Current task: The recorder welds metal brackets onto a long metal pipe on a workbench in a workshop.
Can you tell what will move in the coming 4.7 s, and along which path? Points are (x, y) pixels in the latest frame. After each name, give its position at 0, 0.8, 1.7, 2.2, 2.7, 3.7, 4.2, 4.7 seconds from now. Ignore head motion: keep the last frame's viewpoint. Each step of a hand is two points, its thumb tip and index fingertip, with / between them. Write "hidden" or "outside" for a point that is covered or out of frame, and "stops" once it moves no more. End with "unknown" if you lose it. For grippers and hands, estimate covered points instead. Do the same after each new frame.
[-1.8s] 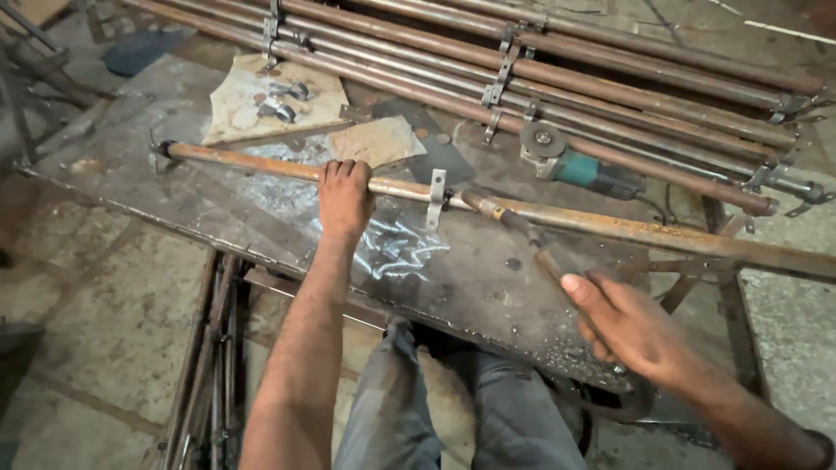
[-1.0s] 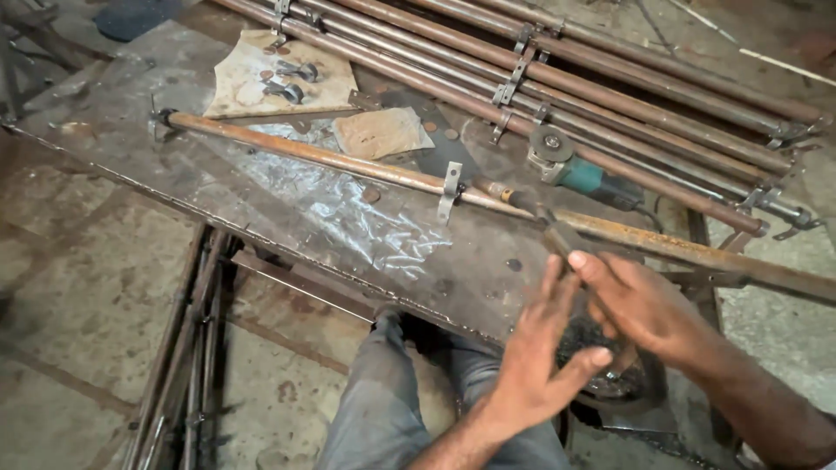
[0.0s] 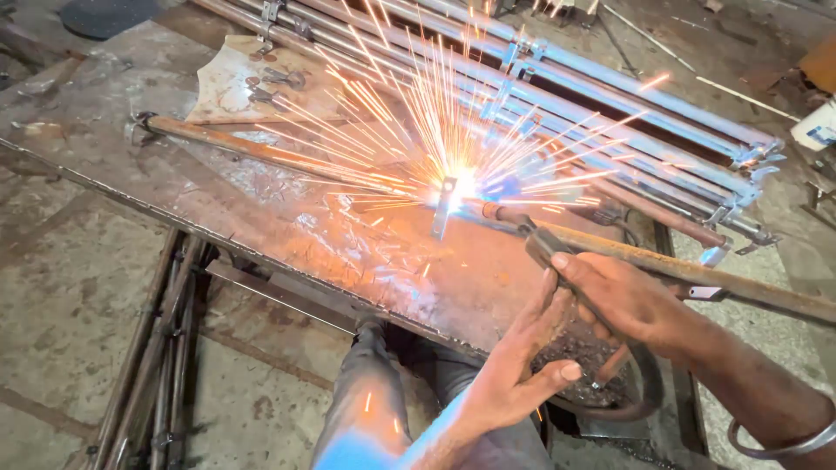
MIG welding torch: (543, 243) (542, 244) (541, 247) (537, 249) (533, 256) (527, 281) stops
left hand: (579, 372)/(565, 295) (577, 376)/(565, 297) (579, 378)/(562, 299) (578, 378)/(559, 298) (587, 383)/(557, 301) (569, 354)/(516, 307) stops
right hand: (556, 256)/(572, 301) (559, 261)/(569, 300) (564, 265)/(565, 299) (573, 273)/(557, 296) (557, 273)/(554, 308) (535, 322)/(540, 317) (533, 312)/(539, 309) (533, 318)/(541, 312)

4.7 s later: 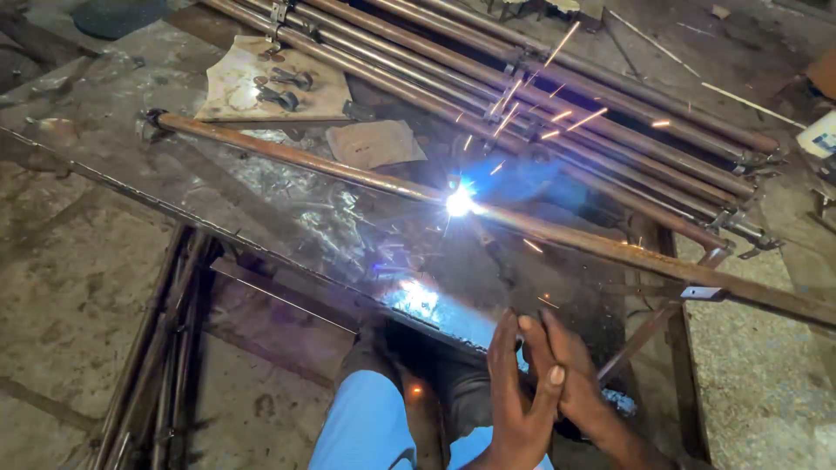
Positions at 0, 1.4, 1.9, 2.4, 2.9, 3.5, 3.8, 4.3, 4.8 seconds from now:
MIG welding torch: (517, 294) (510, 303) (510, 302) (510, 299) (507, 305) (507, 301) (507, 303) (503, 308) (502, 308)
left hand: (558, 370)/(509, 322) (548, 372)/(506, 326) (547, 372)/(507, 326) (546, 374)/(505, 329) (543, 370)/(504, 327) (541, 371)/(499, 328) stops
right hand: (527, 329)/(537, 323) (513, 335)/(516, 323) (515, 332)/(514, 321) (518, 336)/(521, 320) (513, 335)/(517, 330) (515, 341)/(525, 318) (517, 343)/(522, 318) (508, 342)/(515, 327) (505, 346)/(516, 329)

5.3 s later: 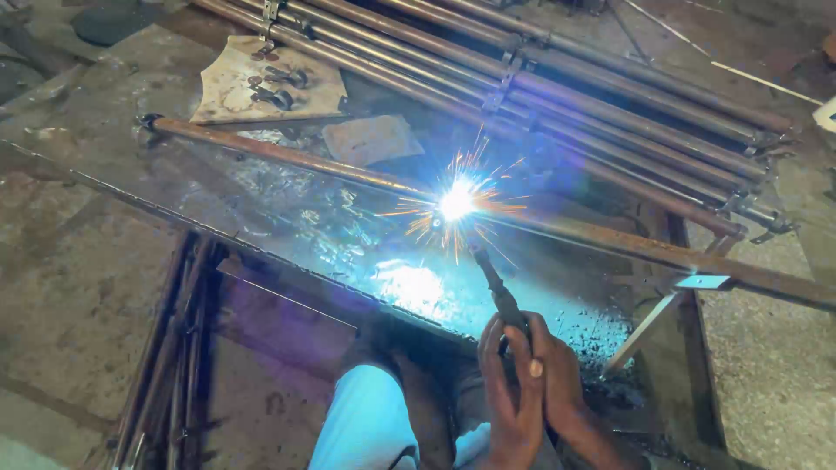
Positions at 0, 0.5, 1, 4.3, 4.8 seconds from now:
long rusty metal pipe with brackets: (503, 213) (503, 213) (503, 213) (388, 128) (459, 186)
MIG welding torch: (502, 299) (504, 300) (585, 314) hidden hidden
left hand: (535, 362)/(500, 322) (534, 360)/(500, 321) (542, 368)/(517, 326) (323, 70)/(324, 75) (283, 72)/(294, 79)
right hand: (510, 337)/(518, 322) (509, 334)/(517, 323) (585, 375)/(586, 353) unknown

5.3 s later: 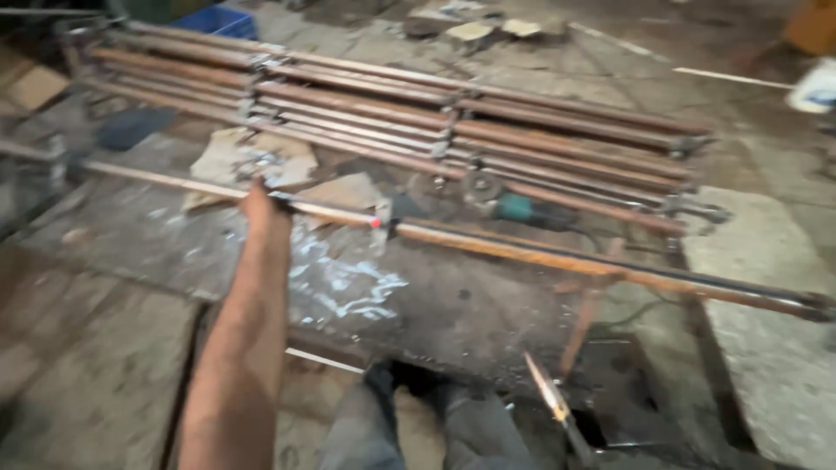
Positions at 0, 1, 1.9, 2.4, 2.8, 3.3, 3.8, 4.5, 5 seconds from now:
long rusty metal pipe with brackets: (425, 232) (357, 262) stops
left hand: (259, 175)/(262, 177) (527, 461)/(484, 380) (526, 464)/(480, 383) (525, 462)/(478, 381) (527, 467)/(483, 383) (523, 465)/(479, 383) (527, 469)/(479, 386) stops

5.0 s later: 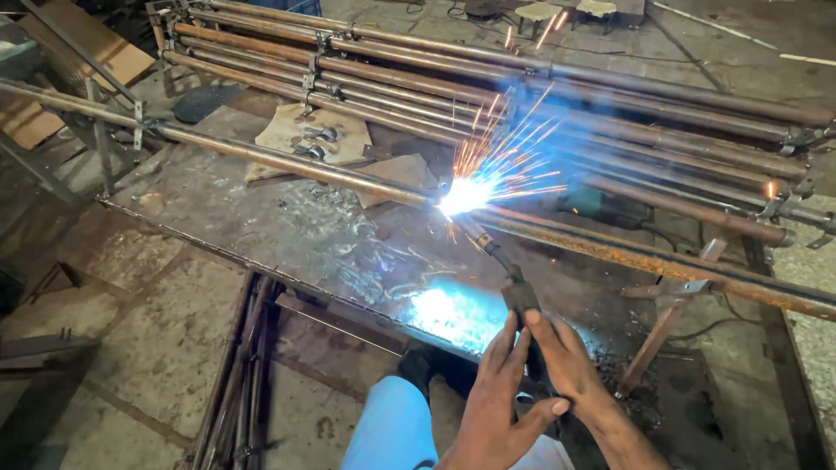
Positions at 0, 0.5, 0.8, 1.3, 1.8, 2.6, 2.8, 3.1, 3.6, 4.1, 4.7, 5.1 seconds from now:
MIG welding torch: (519, 294) (528, 292) (535, 296) (540, 288) (533, 296) (521, 294) (523, 295) (519, 296) (536, 294) (530, 291) (524, 298) (523, 299)
left hand: (564, 407)/(521, 327) (562, 410)/(528, 330) (422, 289)/(417, 269) (349, 180)/(342, 169) (349, 159)/(339, 160) (350, 161)/(340, 161) (342, 167)/(340, 158) (345, 159)/(339, 158) (341, 173)/(339, 166) stops
right hand: (533, 314)/(519, 318) (539, 316)/(524, 316) (550, 313)/(538, 334) (547, 312)/(541, 326) (538, 321)/(544, 319) (523, 319)/(534, 319) (524, 321)/(533, 326) (522, 320)/(528, 331) (548, 314)/(549, 326) (543, 314)/(536, 334) (532, 323)/(535, 350) (531, 321)/(530, 351)

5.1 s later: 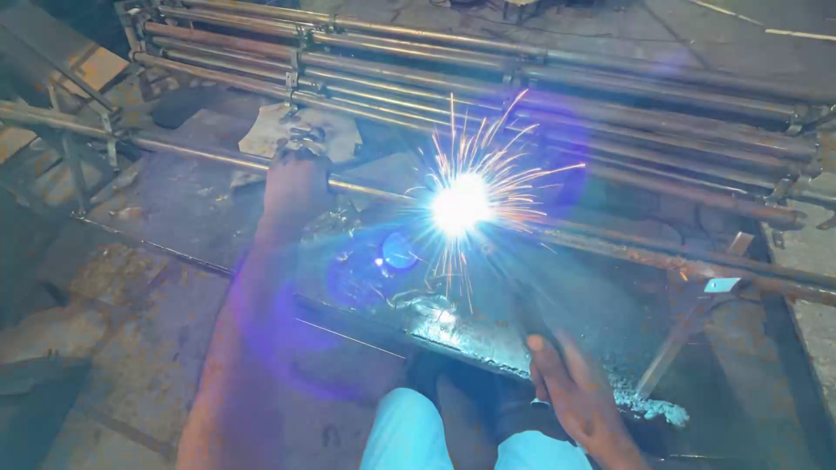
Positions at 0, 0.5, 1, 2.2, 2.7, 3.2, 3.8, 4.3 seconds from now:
right hand: (536, 337)/(536, 366) (540, 337)/(536, 358) (537, 342)/(535, 366) (533, 339)/(531, 359) (532, 344)/(529, 350) (527, 345)/(525, 349) (528, 345)/(532, 355) (523, 345)/(528, 358)

